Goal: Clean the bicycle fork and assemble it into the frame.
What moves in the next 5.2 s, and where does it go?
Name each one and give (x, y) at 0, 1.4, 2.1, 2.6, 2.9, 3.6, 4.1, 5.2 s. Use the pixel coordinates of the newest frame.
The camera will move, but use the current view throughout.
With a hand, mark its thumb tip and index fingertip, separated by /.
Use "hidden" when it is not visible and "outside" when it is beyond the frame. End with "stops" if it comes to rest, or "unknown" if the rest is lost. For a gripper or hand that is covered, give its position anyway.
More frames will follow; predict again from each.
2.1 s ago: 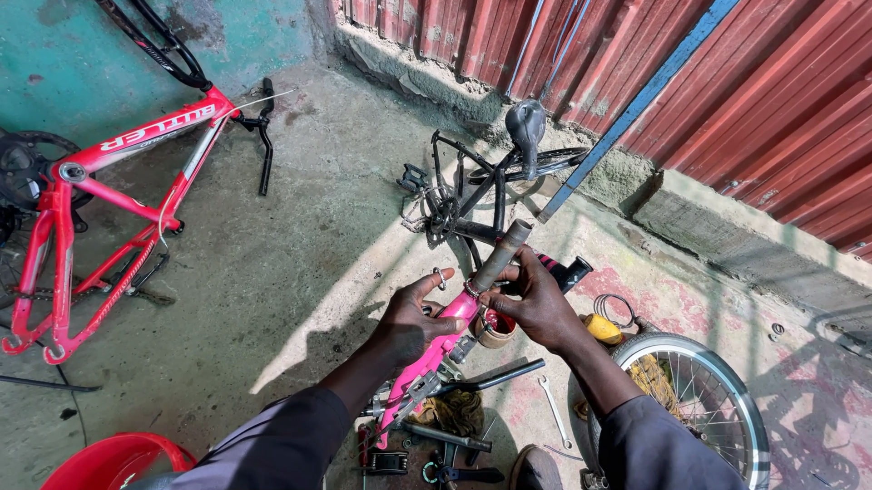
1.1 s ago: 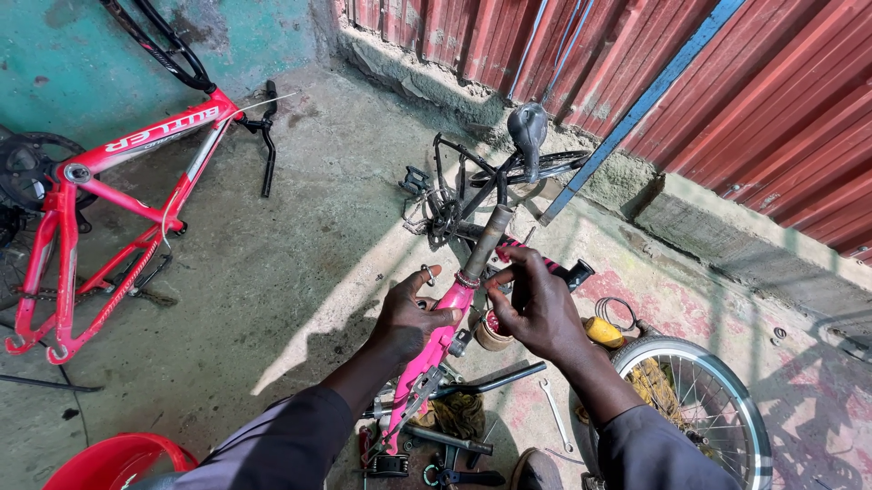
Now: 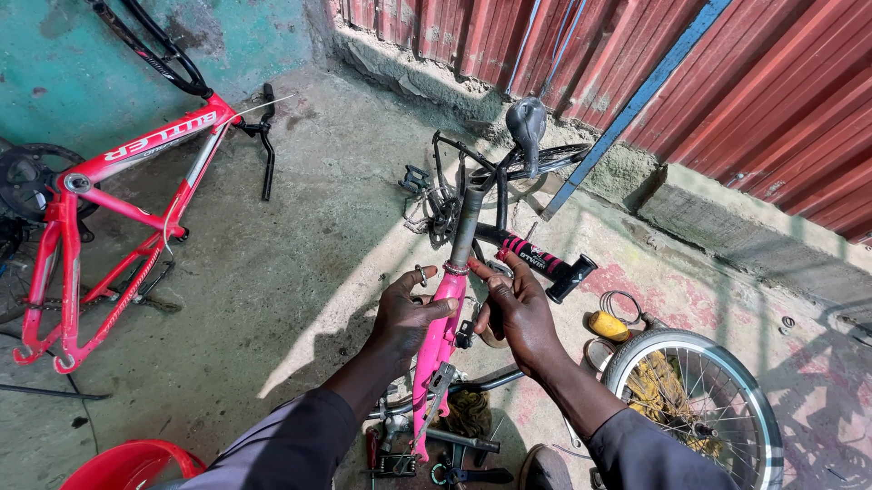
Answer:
metal headset bearing ring: (421, 275) (414, 273) (429, 279) (437, 288) (426, 283) (416, 279) (423, 284) (422, 285)
left hand: (462, 306)/(435, 269) (459, 298)/(433, 269) (467, 310)/(448, 270) (472, 316)/(451, 282) (469, 310)/(447, 280) (453, 301)/(425, 279) (462, 304)/(438, 285) (455, 298)/(434, 285)
right hand: (492, 283)/(496, 256) (462, 301)/(494, 248) (466, 298)/(451, 236) (469, 304)/(451, 254) (468, 302)/(459, 248) (466, 306)/(462, 252) (467, 300)/(449, 261) (480, 304)/(461, 266)

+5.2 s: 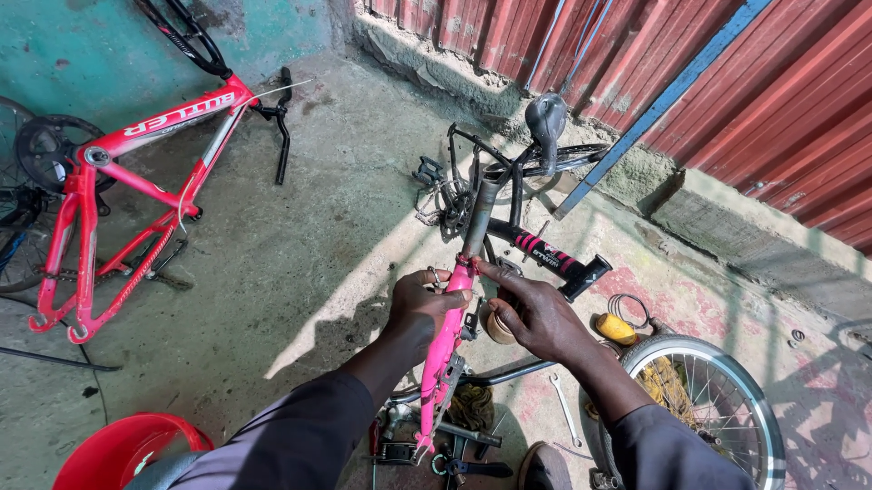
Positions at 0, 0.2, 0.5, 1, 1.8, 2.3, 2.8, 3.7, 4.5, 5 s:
pink bicycle fork: (451, 318) (452, 320) (458, 319) (464, 334) (461, 333) (458, 325) (457, 311) (450, 304) (452, 307) (470, 311)
metal headset bearing ring: (433, 278) (436, 280) (450, 285) (441, 310) (441, 310) (432, 303) (431, 293) (426, 286) (429, 288) (471, 295)
left hand: (466, 292)/(445, 279) (468, 296)/(450, 282) (470, 318)/(460, 292) (465, 336)/(465, 310) (465, 343)/(460, 315) (462, 322)/(456, 302) (459, 303)/(451, 289) (472, 296)/(456, 285) (475, 296)/(460, 288) (487, 319)/(472, 306)
right hand: (493, 300)/(476, 261) (494, 299)/(477, 268) (519, 277)/(511, 268) (499, 300)/(488, 299) (501, 297)/(480, 292) (501, 295)/(489, 298) (506, 294)/(489, 279) (493, 306)/(486, 278) (486, 309)/(480, 269) (486, 301)/(485, 282)

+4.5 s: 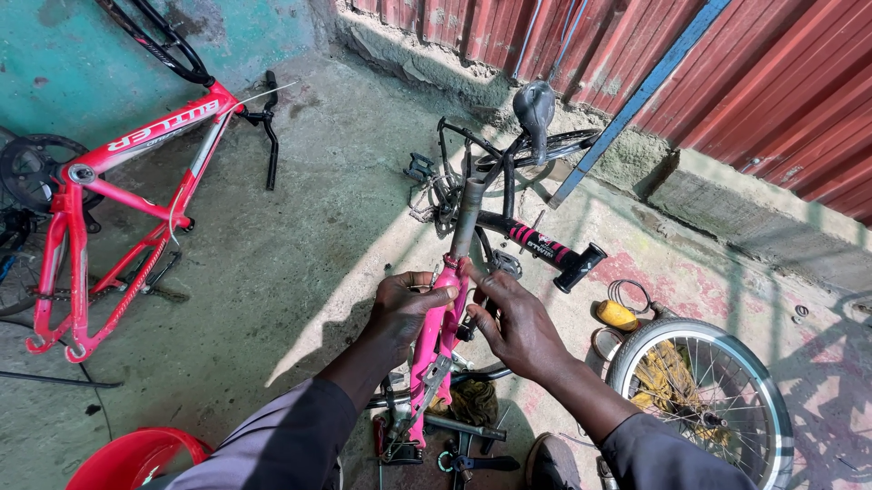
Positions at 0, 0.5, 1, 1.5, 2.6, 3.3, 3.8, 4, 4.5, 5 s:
pink bicycle fork: (441, 305) (462, 307) (442, 322) (442, 302) (467, 283) (488, 329) stops
black bicycle frame with saddle: (500, 219) (500, 219) (500, 219) (500, 219) (498, 237) (498, 226) (490, 200) (482, 197) (479, 201) (472, 202)
metal headset bearing ring: (417, 287) (462, 291) hidden hidden hidden hidden hidden hidden hidden hidden
left hand: (464, 292)/(448, 285) (479, 314)/(464, 302) (462, 298)/(443, 288) (452, 299)/(430, 286) (473, 285)/(459, 272) (492, 332)/(483, 314) (486, 330)/(475, 319) (486, 330)/(471, 320) (486, 332)/(470, 322) (489, 331)/(479, 321)
right hand: (474, 305)/(466, 265) (475, 297)/(473, 278) (495, 304)/(486, 284) (546, 280)/(550, 239) (541, 335)/(590, 315) (595, 258)/(593, 231) (537, 177)/(554, 146) (533, 166)/(553, 138) (528, 177)/(551, 151) (521, 191)/(548, 162)

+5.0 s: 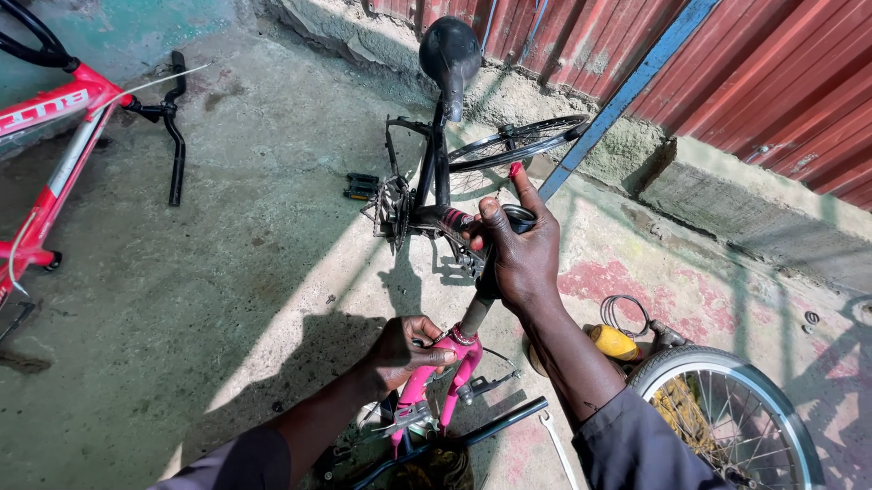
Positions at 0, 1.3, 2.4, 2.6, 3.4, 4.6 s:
pink bicycle fork: (451, 357) (455, 353) (479, 375) (493, 367) (494, 378) (481, 366)
black bicycle frame with saddle: (437, 211) (439, 212) (445, 230) (454, 232) stops
left hand: (460, 359)/(449, 346) (461, 358)/(451, 346) (488, 385)/(477, 372) (501, 376)/(491, 363) (507, 385)/(478, 361) (490, 367)/(475, 345)
right hand: (487, 205)/(517, 168) (480, 208)/(493, 171) (501, 244)/(510, 207) (515, 253)/(525, 216) (510, 298)/(507, 273) (496, 294)/(495, 270)

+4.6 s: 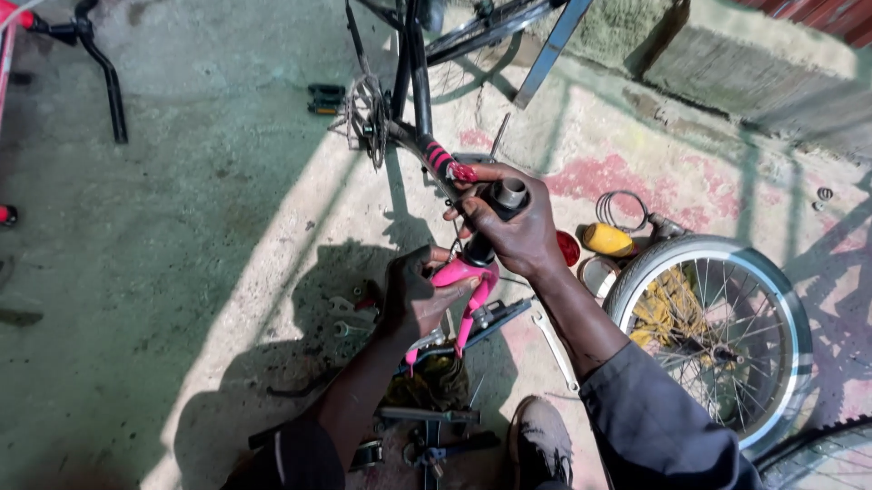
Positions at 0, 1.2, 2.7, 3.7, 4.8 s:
pink bicycle fork: (463, 279) (418, 294) (416, 294) (416, 294) (447, 267)
black bicycle frame with saddle: (421, 136) (366, 144) (365, 159) (386, 145) (412, 135)
metal headset bearing ring: hidden (344, 285) (363, 233) (441, 207) (412, 262)
left hand: (468, 279)/(452, 259) (368, 271)/(369, 283) (390, 239)/(378, 246) (438, 209)/(432, 205) (416, 262)/(418, 276)
right hand: (461, 200)/(459, 173) (381, 264)/(387, 181) (399, 287)/(419, 214) (441, 236)/(475, 167) (436, 194)/(478, 161)

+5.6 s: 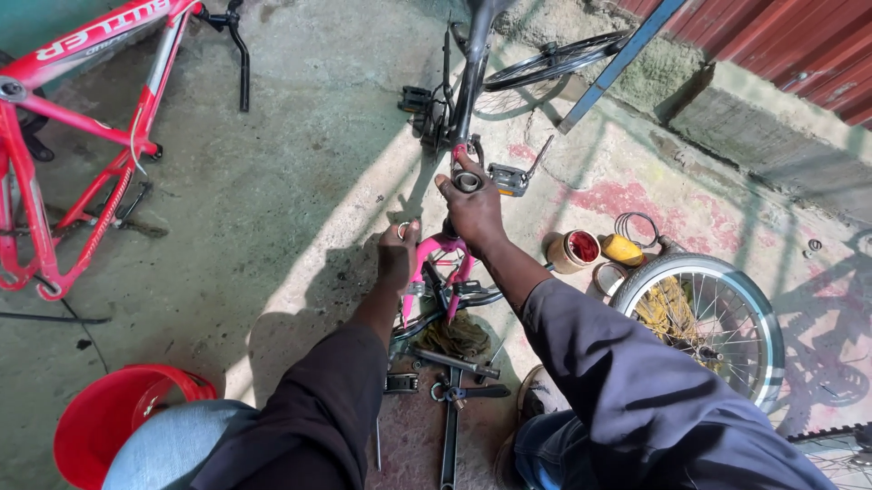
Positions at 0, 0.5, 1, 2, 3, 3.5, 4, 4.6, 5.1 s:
pink bicycle fork: (444, 248) (437, 257) (438, 263) stops
metal headset bearing ring: (405, 230) (399, 230) (401, 166) (448, 202) (444, 201) (452, 204) (456, 208) stops
left hand: (410, 226)/(409, 242) (406, 225)/(403, 238) (439, 162)/(434, 165) (464, 207)/(459, 197) (463, 218)/(456, 201) (459, 215)/(458, 199) (466, 217)/(467, 197) (480, 239)/(482, 198) (472, 228)/(470, 206)
right hand: (437, 178)/(459, 151) (429, 205)/(448, 166) (415, 216)/(437, 176) (427, 260)/(456, 236) (429, 261)/(458, 230) (490, 220)/(499, 190) (479, 228)/(480, 198) (480, 241)/(483, 211) (468, 255)/(474, 213)

